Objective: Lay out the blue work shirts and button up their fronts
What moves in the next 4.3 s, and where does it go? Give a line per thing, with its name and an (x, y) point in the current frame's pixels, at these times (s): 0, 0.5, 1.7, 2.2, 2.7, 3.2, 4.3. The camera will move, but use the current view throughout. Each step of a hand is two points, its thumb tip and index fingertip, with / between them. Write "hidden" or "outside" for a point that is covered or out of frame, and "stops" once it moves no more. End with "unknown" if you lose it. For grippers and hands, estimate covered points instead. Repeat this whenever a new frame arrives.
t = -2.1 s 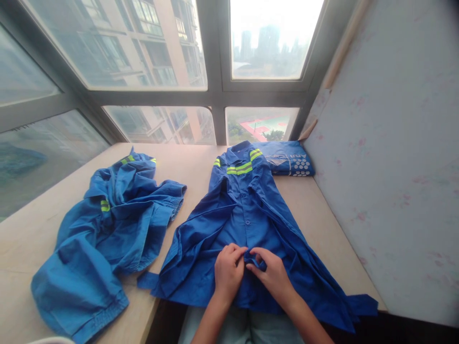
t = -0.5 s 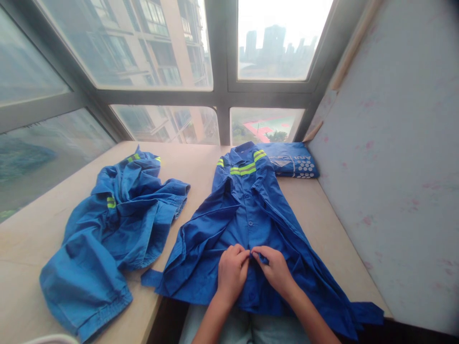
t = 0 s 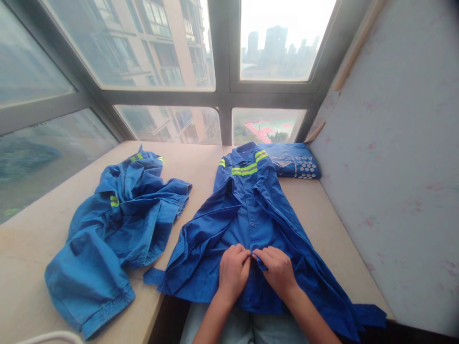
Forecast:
blue work shirt with reflective stripes: (252, 230) (252, 231) (250, 234) (252, 237) (253, 237) (255, 241) (248, 240)
left hand: (249, 256)/(253, 260) (249, 255)/(253, 260) (252, 229)/(253, 221) (248, 227)/(253, 224) (249, 227)/(255, 226) (233, 229)/(241, 226) (244, 205)/(249, 203)
right hand: (258, 256)/(253, 254) (255, 250)/(253, 254) (258, 226)/(253, 224) (256, 227)/(251, 223) (258, 225)/(253, 226) (278, 215)/(275, 215) (251, 205)/(247, 206)

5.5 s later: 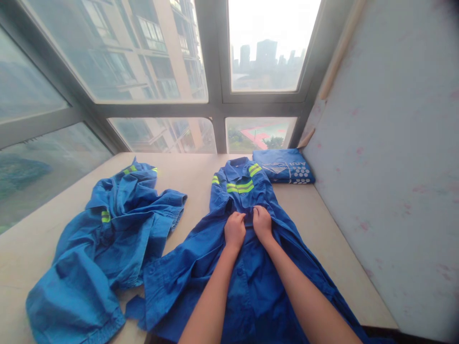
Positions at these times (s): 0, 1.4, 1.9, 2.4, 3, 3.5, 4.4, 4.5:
left hand: (242, 219)/(247, 215) (243, 196)/(244, 191) (239, 196)/(243, 196) stops
right hand: (255, 209)/(250, 210) (246, 194)/(244, 196) (244, 197)/(242, 194) (246, 196)/(243, 197) (245, 197)/(242, 197) (245, 197)/(244, 197) (249, 195)/(249, 195) (250, 194)/(250, 195)

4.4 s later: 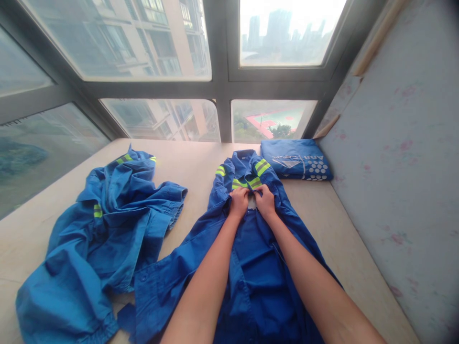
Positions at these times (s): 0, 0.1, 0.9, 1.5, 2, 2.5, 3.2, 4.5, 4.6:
blue work shirt with reflective stripes: (254, 252) (254, 252) (255, 252) (246, 245) (185, 218) (145, 216) (86, 212) (89, 219) (89, 219)
left hand: (247, 193)/(251, 193) (247, 193)/(251, 193) (184, 164)/(186, 160) (249, 266)/(227, 232) (143, 224)/(134, 213) unknown
right hand: (256, 191)/(256, 192) (257, 190)/(257, 191) (320, 158)/(318, 152) (254, 223)/(257, 210) (260, 238)/(254, 231) (274, 245)/(265, 240) (273, 246)/(265, 241) (296, 178)/(294, 170) (295, 175)/(294, 167)

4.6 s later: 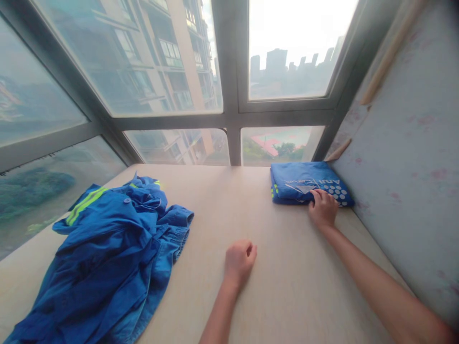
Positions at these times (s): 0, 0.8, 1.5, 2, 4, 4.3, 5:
blue work shirt with white logo and stripes: (309, 182) (325, 232) (329, 312) outside outside (297, 286) (311, 315)
left hand: (253, 246)/(251, 255) (253, 246)/(251, 255) (252, 272)/(253, 276) (249, 281)/(251, 284) (252, 250)/(253, 242) (241, 262)/(234, 248) (224, 282)/(232, 263)
right hand: (313, 201)/(311, 191) (343, 238)/(332, 222) (313, 295)/(312, 273) (321, 285)/(323, 291) unknown

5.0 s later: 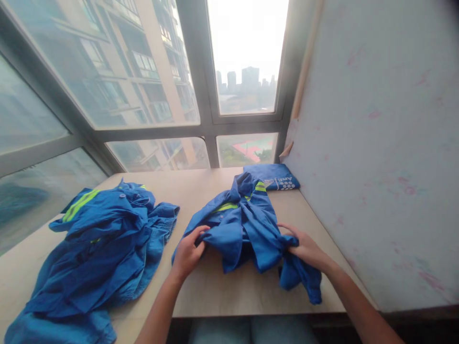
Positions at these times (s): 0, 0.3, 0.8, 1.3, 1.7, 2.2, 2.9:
left hand: (205, 240)/(211, 229) (193, 233)/(197, 232) (248, 250)/(254, 235) (252, 242)/(256, 238) (253, 242)/(256, 241) (231, 240)/(236, 238) (230, 237)/(235, 225)
right hand: (288, 247)/(275, 225) (310, 205)/(303, 197) (260, 240)/(250, 230) (262, 244)/(258, 241) (266, 245)/(265, 246) (300, 254)/(300, 254) (238, 219)/(234, 213)

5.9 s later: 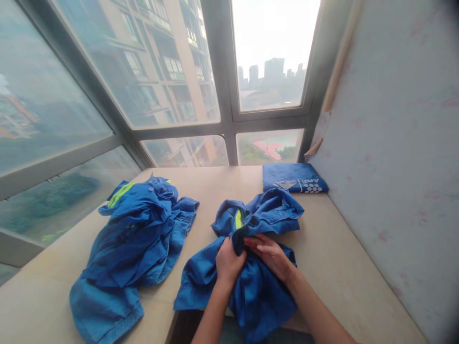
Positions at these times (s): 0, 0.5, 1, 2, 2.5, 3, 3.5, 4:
blue work shirt with white logo and stripes: (250, 250) (203, 229) (162, 209) (179, 201) stops
folded blue work shirt with white logo: (294, 178) (294, 178) (294, 178) (294, 178) (290, 178) (285, 217) (289, 239) (289, 245)
right hand: (259, 248)/(251, 237) (303, 250)/(298, 243) (298, 253)/(290, 248) (299, 196)/(296, 187) (297, 193)/(292, 187) (289, 241)/(286, 232) (292, 245)/(292, 235) (293, 234)/(292, 239)

